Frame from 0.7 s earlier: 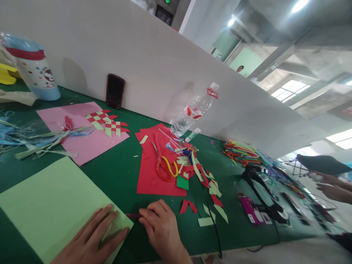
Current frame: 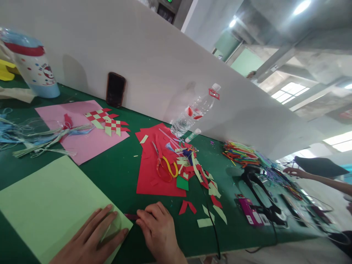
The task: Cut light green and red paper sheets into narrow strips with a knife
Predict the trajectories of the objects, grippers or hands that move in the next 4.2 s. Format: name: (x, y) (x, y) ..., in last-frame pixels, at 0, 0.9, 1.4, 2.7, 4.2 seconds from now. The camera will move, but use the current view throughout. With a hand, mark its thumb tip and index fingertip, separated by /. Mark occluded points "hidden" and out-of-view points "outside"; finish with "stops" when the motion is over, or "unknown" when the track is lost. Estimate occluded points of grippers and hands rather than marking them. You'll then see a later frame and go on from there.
dark red craft knife: (133, 217) (133, 214) (132, 214) (131, 215) (152, 205)
left hand: (105, 255)/(123, 232) (100, 253)/(123, 232) (109, 250)/(125, 230) (111, 263)/(124, 225) outside/(117, 224)
right hand: (139, 215)/(136, 212) (138, 213)/(136, 211) (139, 213)/(136, 211) (138, 212)/(135, 211) (161, 209)/(155, 205)

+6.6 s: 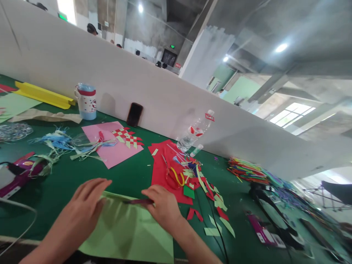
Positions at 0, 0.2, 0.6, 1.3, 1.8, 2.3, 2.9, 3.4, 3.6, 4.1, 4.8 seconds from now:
light green paper sheet: (129, 229) (134, 230) (133, 230) (133, 232) (134, 230) (135, 232) (136, 227) (135, 226) (136, 225) (133, 223) (133, 221)
dark red craft knife: (141, 202) (161, 197) (149, 198) (154, 204) (156, 205) (154, 201) (151, 198) (145, 205) (141, 204) (137, 203) (137, 201)
left hand: (102, 196)/(109, 182) (109, 212)/(122, 198) (105, 220)/(116, 209) (96, 222)/(118, 216) (110, 222)/(122, 215) (105, 222)/(124, 208) (115, 235)/(125, 211) (113, 233)/(123, 212) (112, 232)/(122, 213) (115, 231)/(123, 213) (116, 232)/(123, 213)
right hand: (144, 203)/(139, 193) (156, 200)/(155, 191) (155, 200)/(150, 196) (160, 206)/(154, 203) (162, 207)/(155, 204) unknown

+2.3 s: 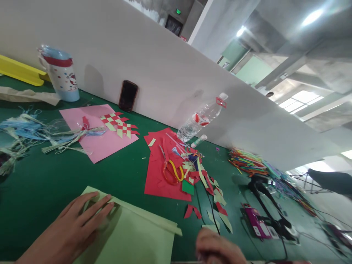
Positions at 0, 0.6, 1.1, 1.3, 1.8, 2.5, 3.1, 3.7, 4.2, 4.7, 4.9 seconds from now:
light green paper sheet: (127, 231) (128, 225) (128, 224) (128, 224) (124, 222) stops
dark red craft knife: (148, 203) (145, 197) (138, 204) (134, 202) (130, 201) (129, 200) (126, 199) (125, 199) (123, 199) stops
left hand: (93, 222)/(114, 207) (105, 234)/(116, 210) (103, 232)/(114, 211) (101, 231)/(112, 213) (103, 231)/(112, 212) stops

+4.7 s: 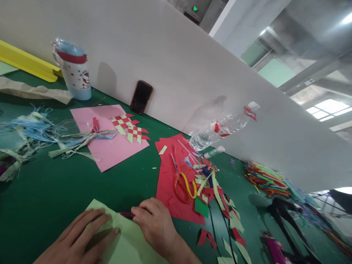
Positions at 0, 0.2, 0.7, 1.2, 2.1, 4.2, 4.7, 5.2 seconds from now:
light green paper sheet: (129, 241) (129, 241) (129, 241) (129, 241) (129, 241) hidden hidden (148, 134)
dark red craft knife: (128, 215) (129, 214) (126, 214) (126, 211) (125, 200) hidden (145, 189) (145, 189)
folded light green paper strip: hidden hidden hidden hidden hidden (223, 258) (188, 226) (139, 190)
right hand: (133, 213)/(132, 212) (133, 213)/(132, 211) (131, 213)/(130, 210) (130, 211)/(129, 207) (132, 202)/(130, 198) outside/(205, 263) (186, 238)/(179, 240) (153, 215)/(145, 210)

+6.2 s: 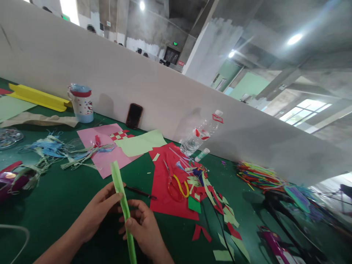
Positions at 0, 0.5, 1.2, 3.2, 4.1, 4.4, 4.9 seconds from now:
folded light green paper strip: (125, 208) (127, 209) (125, 204) (119, 213) (100, 206) (113, 211) (105, 213)
right hand: (125, 219)/(125, 205) (134, 205)/(128, 204) (127, 210)/(126, 201) (125, 218)/(128, 200) (125, 236)/(122, 238) (134, 241)/(127, 240) unknown

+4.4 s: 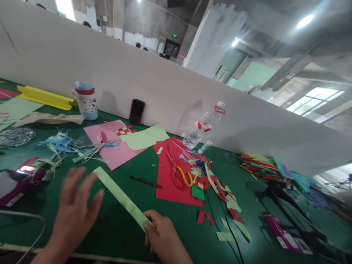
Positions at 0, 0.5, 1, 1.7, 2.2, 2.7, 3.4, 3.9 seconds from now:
dark red craft knife: (145, 182) (145, 182) (137, 178) (151, 222) (151, 224) (157, 209) (152, 230) (149, 228)
folded light green paper strip: (123, 199) (116, 200) (95, 197) (94, 199) (95, 198) (101, 199) (95, 202) (94, 200)
left hand: (103, 192)/(97, 176) (126, 238)/(138, 215) (121, 236)/(131, 212) (119, 215)/(128, 208) (120, 217)/(127, 210) (124, 224)/(130, 208) (124, 239)/(131, 209) (123, 239)/(132, 215)

